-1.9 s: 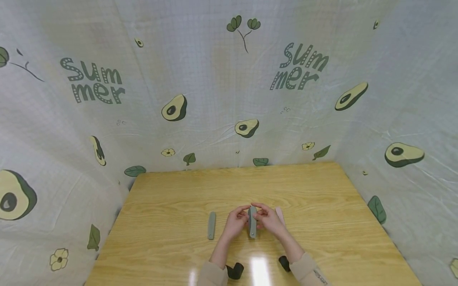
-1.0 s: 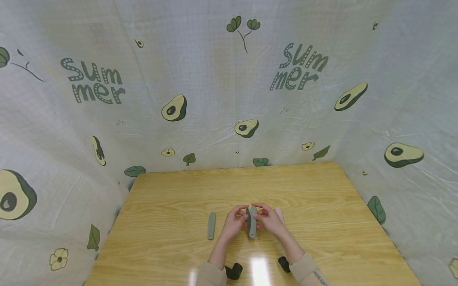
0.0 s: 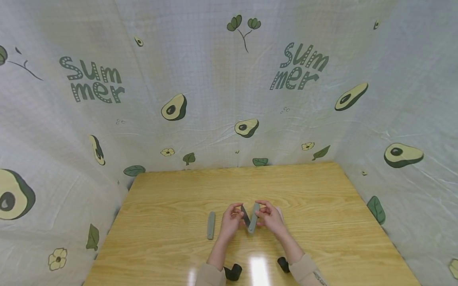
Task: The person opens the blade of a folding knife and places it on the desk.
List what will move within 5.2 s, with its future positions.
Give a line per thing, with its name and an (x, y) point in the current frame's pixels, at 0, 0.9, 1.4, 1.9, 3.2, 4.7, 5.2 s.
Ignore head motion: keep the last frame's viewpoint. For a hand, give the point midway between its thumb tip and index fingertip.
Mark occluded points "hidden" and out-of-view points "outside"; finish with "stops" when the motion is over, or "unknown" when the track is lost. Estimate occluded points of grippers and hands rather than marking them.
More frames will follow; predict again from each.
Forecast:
grey-green folding knife: (253, 223) (253, 223) (252, 223) (252, 222) (250, 220) (250, 212) (250, 210)
left hand: (244, 211) (241, 211) (239, 210) (238, 209) (234, 208) stops
right hand: (258, 210) (262, 209) (264, 208) (266, 208) (269, 208) (274, 207) (275, 207)

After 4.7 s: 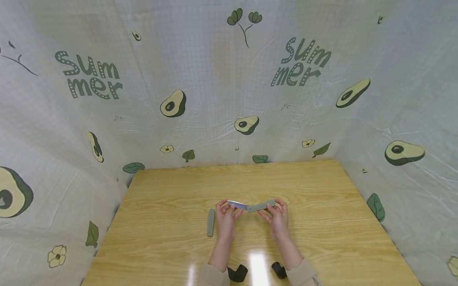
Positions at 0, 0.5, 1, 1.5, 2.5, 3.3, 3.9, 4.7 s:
left hand: (231, 205) (231, 206) (231, 206) (231, 206) (227, 207) (226, 211) (223, 209) (202, 213)
right hand: (274, 204) (275, 204) (275, 204) (275, 205) (271, 205) (268, 209) (270, 207) (234, 222)

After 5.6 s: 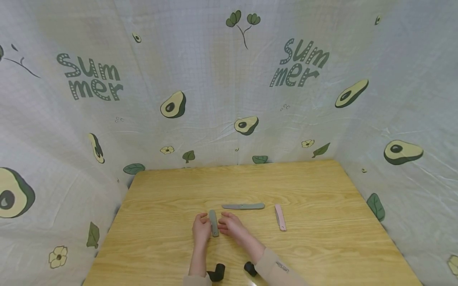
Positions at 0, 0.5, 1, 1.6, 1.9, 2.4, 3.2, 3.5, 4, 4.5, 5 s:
grey-green folding knife: (213, 223) (215, 223) (220, 221) (225, 220) (226, 219) (227, 219) (228, 219) stops
left hand: (207, 221) (210, 222) (216, 216) (222, 214) (223, 214) (224, 212) (224, 211) (224, 211) (222, 210) (220, 208) (218, 207)
right hand: (222, 219) (222, 219) (221, 215) (225, 210) (226, 210) (227, 210) (229, 209) (229, 209) (233, 207) (235, 205) (238, 203)

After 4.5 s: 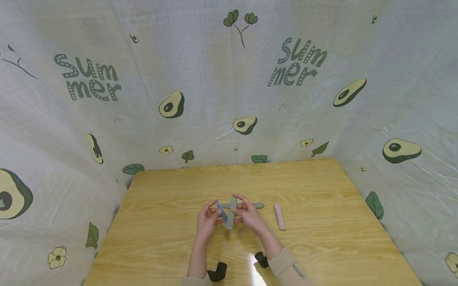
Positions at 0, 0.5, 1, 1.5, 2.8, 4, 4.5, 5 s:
grey-green folding knife: (230, 220) (230, 220) (231, 217) (232, 215) (235, 207) (238, 204) (236, 205) (240, 208)
right hand: (234, 204) (237, 202) (242, 201) (246, 201) (255, 200) (260, 202) (261, 202) (265, 209)

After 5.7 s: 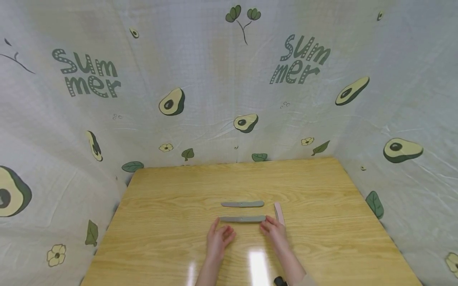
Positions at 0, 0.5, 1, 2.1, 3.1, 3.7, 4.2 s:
left hand: (222, 226) (224, 228) (225, 230) (265, 211) (278, 209) (278, 209) (271, 210)
right hand: (267, 222) (268, 226) (269, 226) (293, 209) (289, 209) (285, 208) (275, 207)

